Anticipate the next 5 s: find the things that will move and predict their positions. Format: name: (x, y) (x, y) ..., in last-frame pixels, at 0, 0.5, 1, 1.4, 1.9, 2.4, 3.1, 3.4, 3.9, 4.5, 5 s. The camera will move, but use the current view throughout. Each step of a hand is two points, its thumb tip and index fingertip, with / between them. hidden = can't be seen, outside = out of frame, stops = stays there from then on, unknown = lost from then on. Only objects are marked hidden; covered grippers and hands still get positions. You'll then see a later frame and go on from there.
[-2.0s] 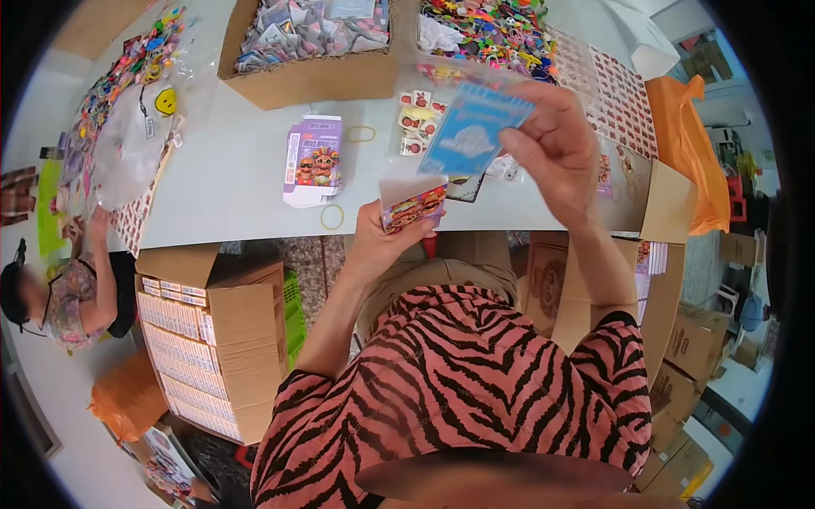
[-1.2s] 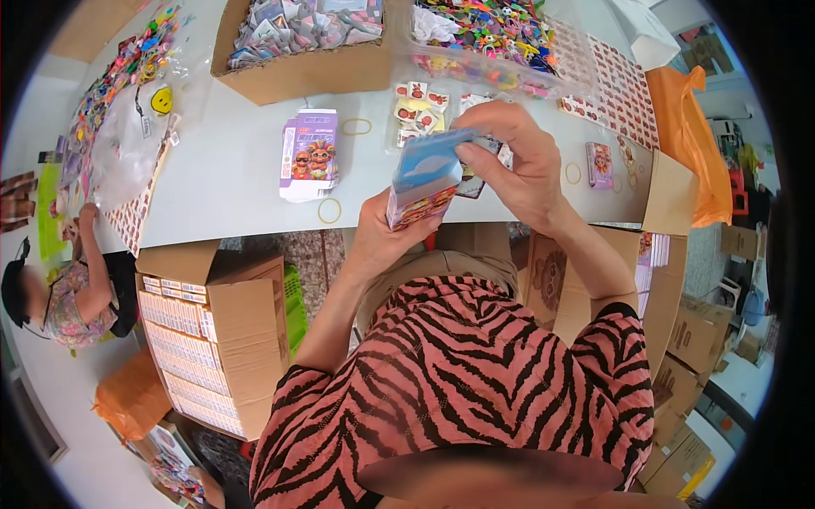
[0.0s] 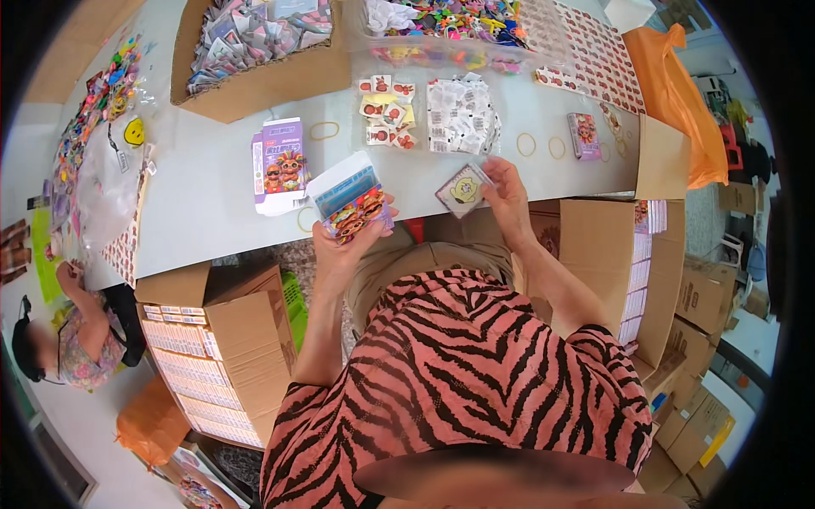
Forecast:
purple cartoon box: (353, 209) (368, 210) (368, 213) (376, 203) (403, 204) (392, 201) (392, 203) stops
blue card in clear sleeve: (345, 192) (363, 195) (362, 199) (370, 186) (379, 186) (388, 185) (389, 187) (392, 187) stops
small yellow-backed sticker: hidden hidden hidden (371, 93) (401, 193) hidden hidden hidden hidden hidden hidden
left hand: (379, 220)/(371, 189) (390, 223)/(384, 195) (387, 227)/(383, 204) (394, 217)/(391, 195) (420, 219)/(419, 195) (411, 218)/(408, 195) (410, 220)/(407, 196) (411, 222)/(409, 197) stops
right hand: (480, 187)/(485, 162) (436, 116)/(430, 95) (385, 115)/(377, 101) (391, 95)/(385, 90) (429, 183)/(418, 179) (458, 103)/(459, 92) (459, 100)/(458, 86) stops

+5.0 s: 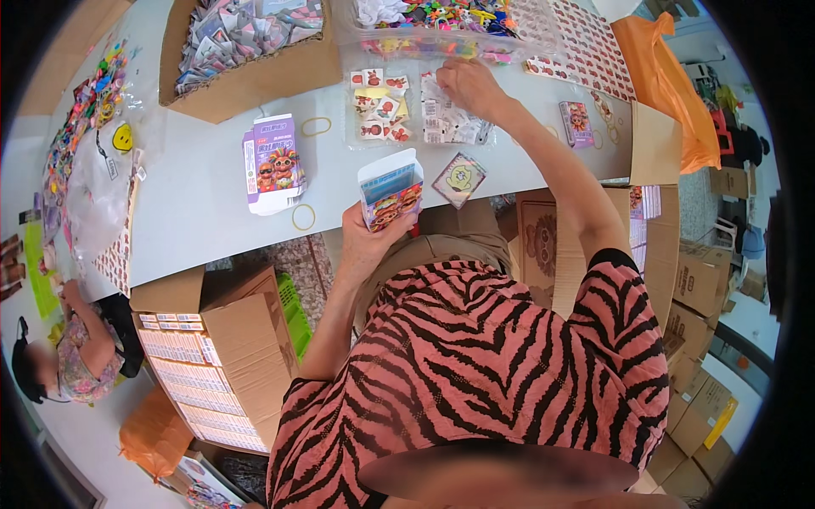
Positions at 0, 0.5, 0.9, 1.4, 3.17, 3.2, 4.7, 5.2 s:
purple cartoon box: (391, 200) (416, 173) (420, 174) (415, 184) (417, 182) (417, 182) (407, 159) (390, 150)
blue card in clear sleeve: (388, 183) (416, 157) (416, 162) (415, 169) (416, 166) (416, 166) (405, 146) (387, 139)
small white barcode packet: (439, 87) (460, 83) hidden hidden hidden hidden hidden hidden
small white barcode packet: hidden hidden hidden (459, 99) (420, 151) (419, 155) hidden hidden
left hand: (410, 216)/(407, 193) (429, 194)/(426, 176) (440, 190)/(436, 173) (425, 205)/(422, 184) (429, 201)/(427, 183) (430, 201)/(428, 183) (420, 178)/(417, 159) (411, 168)/(406, 148)
right hand: (446, 88)/(448, 84) (467, 93)/(464, 93) (444, 145)/(446, 142) (460, 104)/(454, 91) (439, 141)/(441, 137) (435, 147)/(437, 142) (430, 112)/(420, 104) (463, 40)/(446, 29)

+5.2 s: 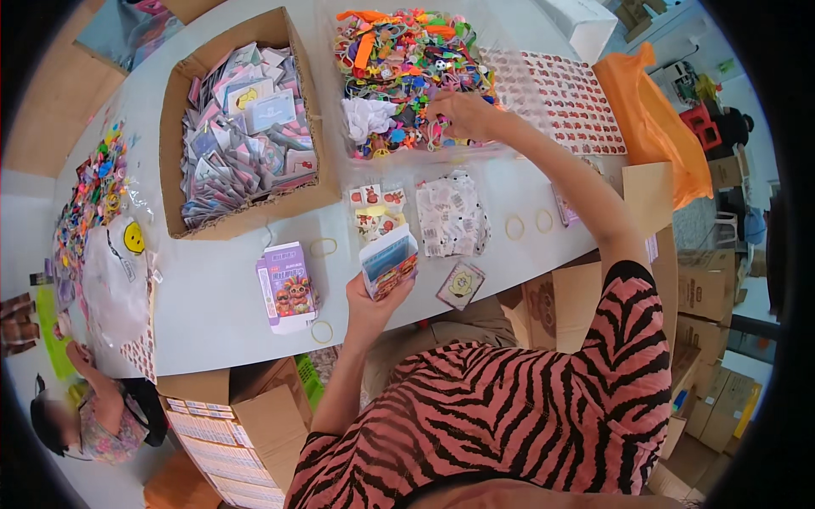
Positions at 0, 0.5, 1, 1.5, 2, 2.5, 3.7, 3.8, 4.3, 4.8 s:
purple cartoon box: (390, 266) (396, 259) (398, 255) (414, 252) (415, 253) (426, 259) (418, 267) (419, 268) (410, 283) (427, 293)
blue card in clear sleeve: (386, 256) (394, 248) (395, 244) (411, 236) (412, 236) (422, 240) (407, 251) (412, 251) (400, 266) hidden
pink toy with cord: hidden (439, 132) (444, 94) (462, 74) (470, 81) (437, 243) hidden hidden hidden hidden
left hand: (410, 282)/(403, 261) (414, 275)/(408, 256) (416, 273)/(410, 251) (430, 272)/(424, 253) (431, 273)/(427, 253) (443, 278)/(438, 252) (438, 282)/(434, 260) (437, 286)/(432, 261) (434, 291)/(422, 263) (437, 302)/(419, 265)
right hand: (446, 129)/(428, 119) (443, 137)/(433, 126) (446, 90)/(451, 88) (472, 69)/(480, 68) (481, 77)/(484, 81) (454, 240)/(457, 235) (441, 269)/(427, 257) (442, 266)/(428, 257) (437, 289)/(417, 253) (450, 286)/(437, 262)

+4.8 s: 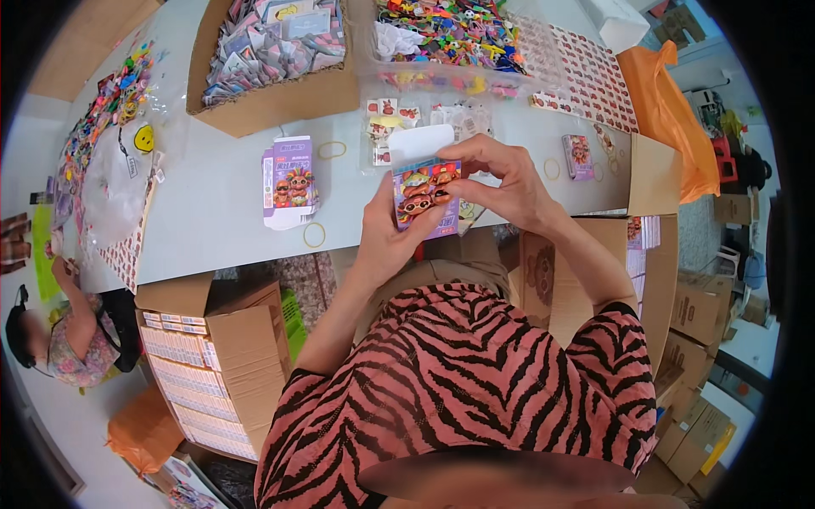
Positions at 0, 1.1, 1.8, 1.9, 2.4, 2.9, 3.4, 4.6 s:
purple cartoon box: (427, 195) (436, 277) stops
left hand: (435, 209)/(421, 165) (413, 265)/(416, 253) (417, 272)/(421, 256) (413, 270)/(419, 257) (412, 264)/(417, 254) (413, 264)/(416, 259) (408, 266)/(412, 261) (421, 282)/(415, 270)
right hand: (452, 189)/(441, 159) (450, 265)/(441, 248) (453, 266)/(445, 256) (452, 263)/(445, 255) (450, 258)/(444, 256) (450, 261)/(443, 255) (453, 267)/(440, 253) (457, 274)/(444, 265)

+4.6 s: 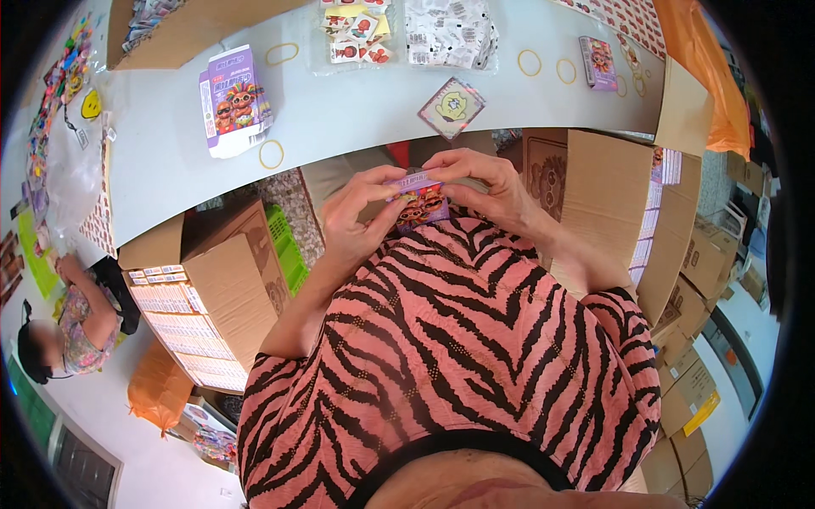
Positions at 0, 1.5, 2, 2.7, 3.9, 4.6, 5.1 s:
purple cartoon box: (419, 200) (425, 201) (426, 195) (423, 193) (574, 68) (583, 43) (553, 28)
left hand: (402, 200)/(393, 187) (407, 189)/(411, 173) (433, 209)/(417, 162) (436, 205)/(414, 154) (346, 140)/(333, 107) (271, 111)/(256, 87) (291, 113)/(282, 89)
right hand: (447, 190)/(431, 180) (429, 186)/(420, 169) (453, 175)/(443, 166) (450, 190)/(425, 165) (576, 48)/(569, 32) (582, 27)/(581, 17) (577, 81)/(572, 31)

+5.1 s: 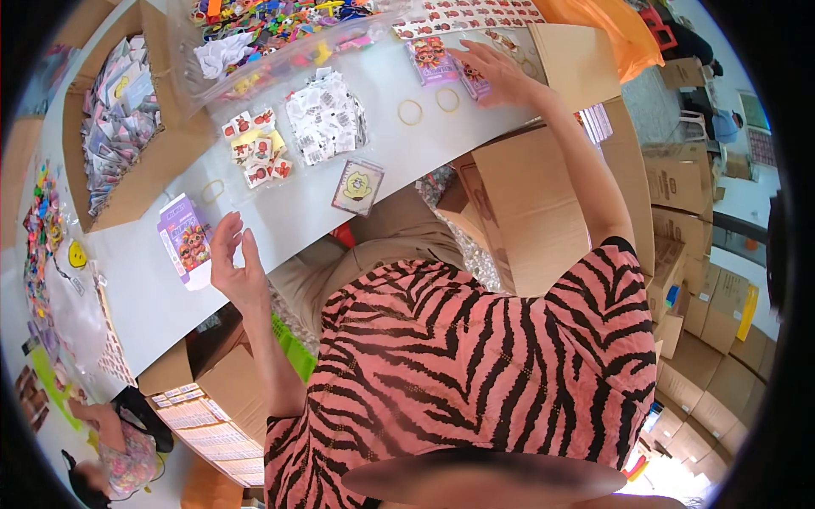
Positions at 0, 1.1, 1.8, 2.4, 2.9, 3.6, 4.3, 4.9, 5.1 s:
purple cartoon box: (472, 78) (441, 139) (365, 206) (352, 203) (365, 250) (440, 117) (444, 42) (388, 56) (388, 56)
flat purple cartoon box: (186, 241) (186, 241) (186, 241) (186, 241) (186, 241) (186, 241) (178, 231) (155, 254) (169, 281)
left hand: (241, 234)/(227, 217) (358, 228)/(314, 166) (368, 228)/(344, 181) (377, 219)/(332, 177) (357, 253)/(339, 224) (276, 243)/(250, 222) (207, 229)/(155, 235) (190, 233)/(141, 246) (181, 270)/(175, 214)
right hand: (477, 94)/(448, 50) (456, 148)/(413, 100) (376, 194)/(362, 179) (364, 201)/(343, 176) (384, 240)/(358, 219) (468, 89)/(457, 77) (451, 24)/(442, 22) (400, 48)/(389, 27) (307, 124)/(284, 104)

